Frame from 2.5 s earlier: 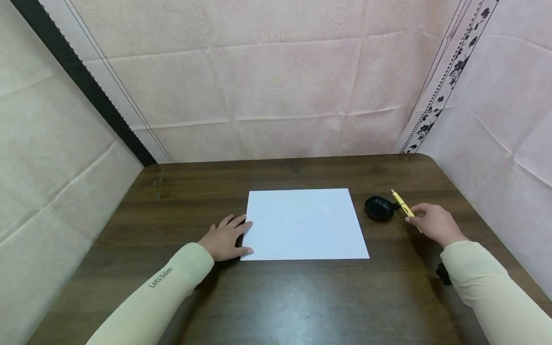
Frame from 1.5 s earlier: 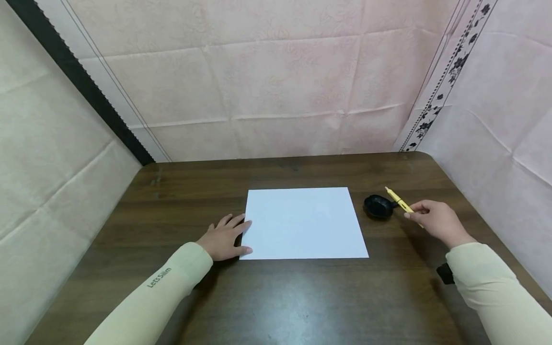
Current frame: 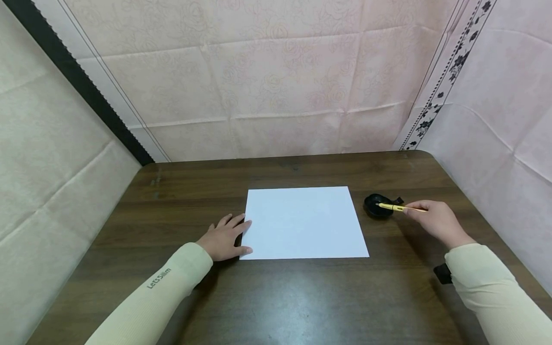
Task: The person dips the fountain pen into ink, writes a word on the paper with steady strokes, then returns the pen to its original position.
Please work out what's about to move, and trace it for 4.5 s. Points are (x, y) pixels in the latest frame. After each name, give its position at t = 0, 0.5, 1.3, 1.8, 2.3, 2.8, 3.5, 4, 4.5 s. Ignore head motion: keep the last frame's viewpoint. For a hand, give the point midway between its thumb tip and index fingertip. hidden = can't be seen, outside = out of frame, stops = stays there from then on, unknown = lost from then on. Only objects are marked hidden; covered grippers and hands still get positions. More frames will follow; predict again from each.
yellow fountain pen: (402, 208) (402, 207) (404, 203) (404, 202) (402, 201) (399, 199) (387, 190) (374, 188) (359, 189)
right hand: (402, 209) (400, 206) (404, 202) (404, 201) (402, 200) (399, 197) (387, 188) (374, 186) (359, 187)

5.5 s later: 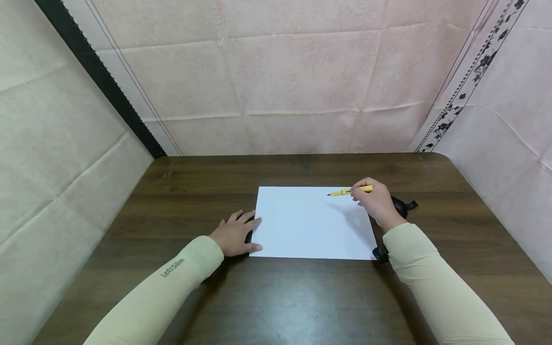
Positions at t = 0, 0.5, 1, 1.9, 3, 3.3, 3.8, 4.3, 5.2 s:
yellow fountain pen: (350, 192) (341, 192) (332, 192) (319, 196) (312, 196) (311, 196) (311, 196) (313, 197) (321, 196)
right hand: (351, 190) (341, 190) (331, 190) (318, 194) (312, 194) (310, 194) (311, 196) (314, 196) (322, 195)

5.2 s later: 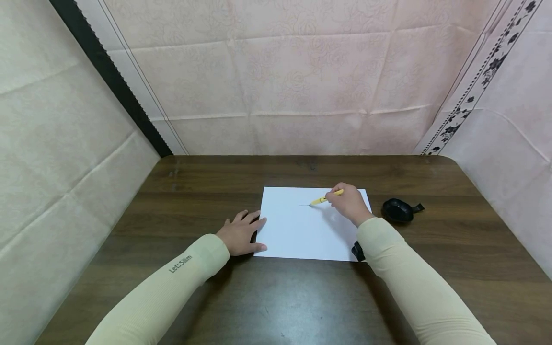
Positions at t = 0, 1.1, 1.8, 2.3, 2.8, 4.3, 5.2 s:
yellow fountain pen: (327, 197) (339, 197) (349, 197) (353, 197) (354, 197) (338, 190) (333, 190)
right hand: (327, 196) (341, 196) (350, 196) (354, 196) (355, 196) (338, 189) (333, 189)

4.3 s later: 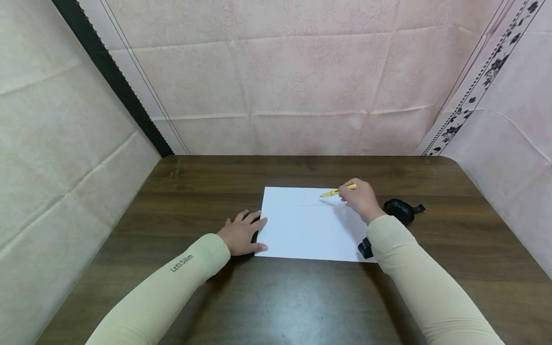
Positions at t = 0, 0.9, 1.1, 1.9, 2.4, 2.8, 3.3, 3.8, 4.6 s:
yellow fountain pen: (339, 191) (333, 191) (334, 191) (334, 191) (333, 193) (334, 194) (333, 196) (332, 198) (332, 201)
right hand: (339, 189) (334, 189) (334, 189) (334, 190) (334, 192) (334, 193) (334, 195) stops

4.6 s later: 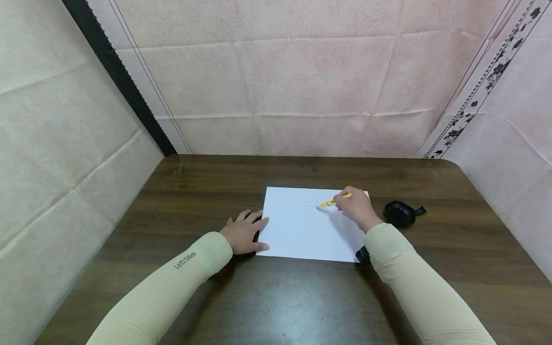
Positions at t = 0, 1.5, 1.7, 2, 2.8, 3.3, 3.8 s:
yellow fountain pen: (334, 201) (332, 208) (332, 209) (331, 211) (328, 214) (327, 216) (325, 219)
right hand: (334, 199) (332, 206) (331, 207) (331, 209) (328, 213) (327, 215) (325, 218)

